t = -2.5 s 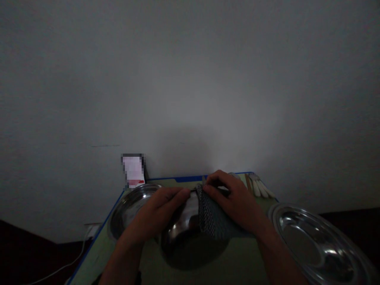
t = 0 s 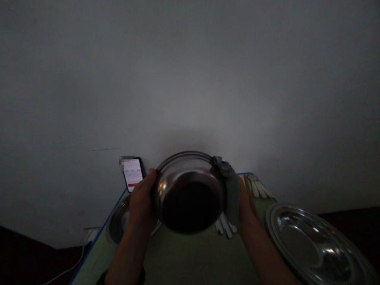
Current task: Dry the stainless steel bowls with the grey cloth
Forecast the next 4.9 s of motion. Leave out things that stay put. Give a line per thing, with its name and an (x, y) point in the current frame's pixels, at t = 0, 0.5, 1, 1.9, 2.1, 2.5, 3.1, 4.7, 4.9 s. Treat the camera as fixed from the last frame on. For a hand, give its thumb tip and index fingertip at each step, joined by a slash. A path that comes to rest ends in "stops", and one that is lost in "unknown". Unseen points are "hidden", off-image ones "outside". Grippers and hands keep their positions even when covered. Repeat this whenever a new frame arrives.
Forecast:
stainless steel bowl: (189, 192) (185, 179) (190, 201) (194, 191) (184, 191) (188, 195) (181, 171) (173, 173) (182, 167)
grey cloth: (230, 188) (225, 188) (230, 184) (242, 175) (190, 181) (204, 179) (186, 182) (182, 181) (188, 178)
left hand: (160, 168)/(163, 181) (148, 169)/(154, 173) (163, 172)/(166, 196) (170, 169)/(175, 189) (169, 170)/(172, 196) (173, 174)/(170, 203) (163, 169)/(175, 177) (147, 169)/(160, 165) (163, 169)/(175, 176)

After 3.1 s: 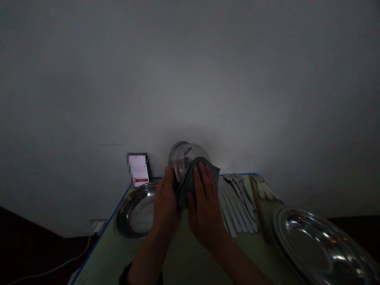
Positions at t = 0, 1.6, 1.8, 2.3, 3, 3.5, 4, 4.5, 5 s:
stainless steel bowl: (189, 168) (180, 169) (190, 164) (200, 191) (193, 163) (199, 172) (202, 203) (193, 167) (189, 170)
grey cloth: (194, 179) (190, 178) (196, 176) (218, 169) (204, 171) (234, 163) (210, 176) (186, 181) (220, 168)
left hand: (171, 165)/(182, 174) (154, 165)/(167, 161) (171, 165)/(183, 173) (182, 172)/(183, 192) (173, 175)/(184, 162) (172, 172)/(183, 168) (194, 176)/(197, 183) (171, 171)/(180, 169) (163, 169)/(173, 164)
right hand: (189, 196)/(194, 170) (189, 195)/(190, 169) (190, 196)/(196, 172) (227, 168)/(217, 155) (192, 191)/(191, 166) (236, 169)/(231, 151) (209, 180)/(210, 162) (187, 196)/(186, 172) (219, 176)/(223, 156)

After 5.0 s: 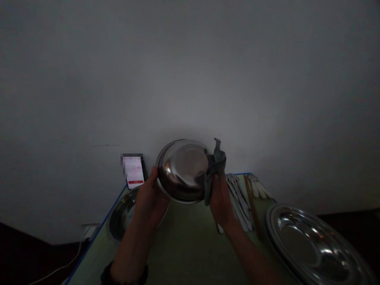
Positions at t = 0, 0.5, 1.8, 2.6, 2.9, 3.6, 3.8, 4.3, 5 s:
stainless steel bowl: (185, 171) (192, 195) (187, 188) (194, 186) (200, 190) (188, 169) (195, 174) (199, 195) (187, 168)
grey cloth: (216, 168) (211, 171) (221, 175) (205, 173) (221, 163) (195, 178) (193, 180) (217, 169) (189, 180)
left hand: (159, 170)/(168, 164) (175, 172)/(178, 184) (161, 165)/(166, 179) (188, 170)/(193, 179) (191, 173)/(192, 189) (171, 167)/(184, 164) (181, 168)/(190, 171) (190, 175)/(189, 193) (164, 169)/(179, 166)
right hand: (215, 176)/(218, 157) (213, 172)/(208, 168) (223, 174)/(209, 182) (207, 177)/(211, 154) (224, 165)/(220, 153) (188, 188)/(200, 161) (187, 189)/(200, 160) (224, 165)/(214, 159) (184, 193)/(193, 165)

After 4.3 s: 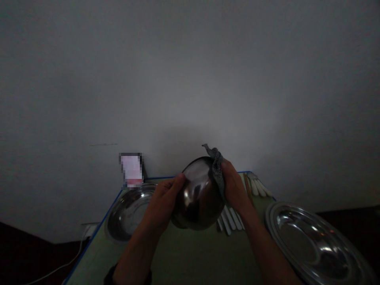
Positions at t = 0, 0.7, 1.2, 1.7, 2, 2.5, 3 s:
stainless steel bowl: (198, 194) (186, 167) (202, 195) (190, 204) (189, 195) (184, 173) (192, 176)
grey cloth: (217, 168) (188, 179) (220, 168) (214, 190) (224, 184) (190, 200) (202, 171)
left hand: (188, 174)/(188, 192) (162, 168)/(177, 164) (201, 186)/(196, 204) (189, 187)/(183, 201) (164, 171)/(167, 185) (162, 163)/(174, 164) (179, 176)/(171, 156)
right hand: (223, 163)/(213, 157) (182, 192)/(192, 163) (223, 161)/(214, 162) (205, 186)/(209, 198) (216, 181)/(218, 190) (186, 202)/(183, 198) (203, 176)/(214, 158)

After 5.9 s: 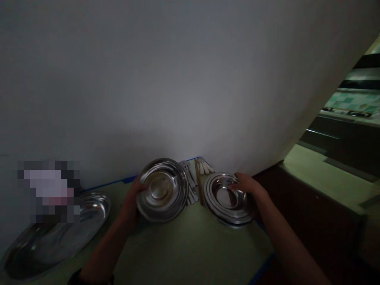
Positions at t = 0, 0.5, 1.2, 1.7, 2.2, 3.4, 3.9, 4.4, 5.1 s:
stainless steel bowl: hidden hidden (175, 213) (176, 211) (220, 219) hidden hidden hidden hidden
grey cloth: (145, 214) (145, 214) (145, 214) (145, 214) (145, 214) (145, 214) (145, 214) (145, 214) (151, 168)
stack of steel bowls: (229, 198) (228, 200) (177, 188) (178, 190) (219, 195) (217, 191) stops
stainless steel bowl: (59, 236) (59, 236) (59, 236) (59, 236) (59, 236) (59, 236) (69, 243) (69, 262) (84, 252)
right hand: (230, 185)/(230, 177) (229, 178)/(231, 180) (185, 165)/(185, 164) (184, 169)/(185, 177) (219, 183)/(218, 181) (155, 197)/(155, 185) (144, 210)/(142, 195) (143, 206)/(140, 191) (157, 162)/(152, 163)

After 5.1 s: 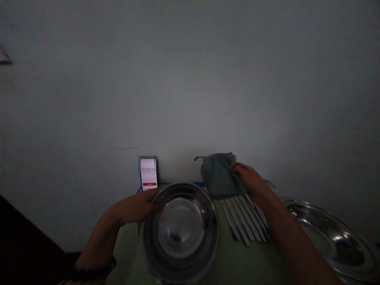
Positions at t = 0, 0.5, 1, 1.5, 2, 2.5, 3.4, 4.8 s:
grey cloth: (221, 174) (241, 149) (213, 173) (224, 163) (218, 164) (207, 171) (199, 175) (209, 159)
stainless steel bowl: (180, 232) (214, 170) (224, 164) (200, 155) (226, 171) (219, 167) (197, 154) (194, 151)
left hand: (164, 211)/(174, 204) (197, 162)/(198, 156) (203, 156)/(204, 145) (177, 148)/(180, 137) (198, 156)/(205, 151) (193, 150)/(199, 145) (176, 149)/(177, 138) (178, 155)/(169, 143)
right hand: (230, 170)/(222, 170) (243, 148)/(243, 142) (214, 164)/(200, 151) (213, 177)/(207, 169) (206, 170)/(202, 152) (201, 180)/(194, 161) (200, 184)/(193, 173) (212, 171)/(212, 156)

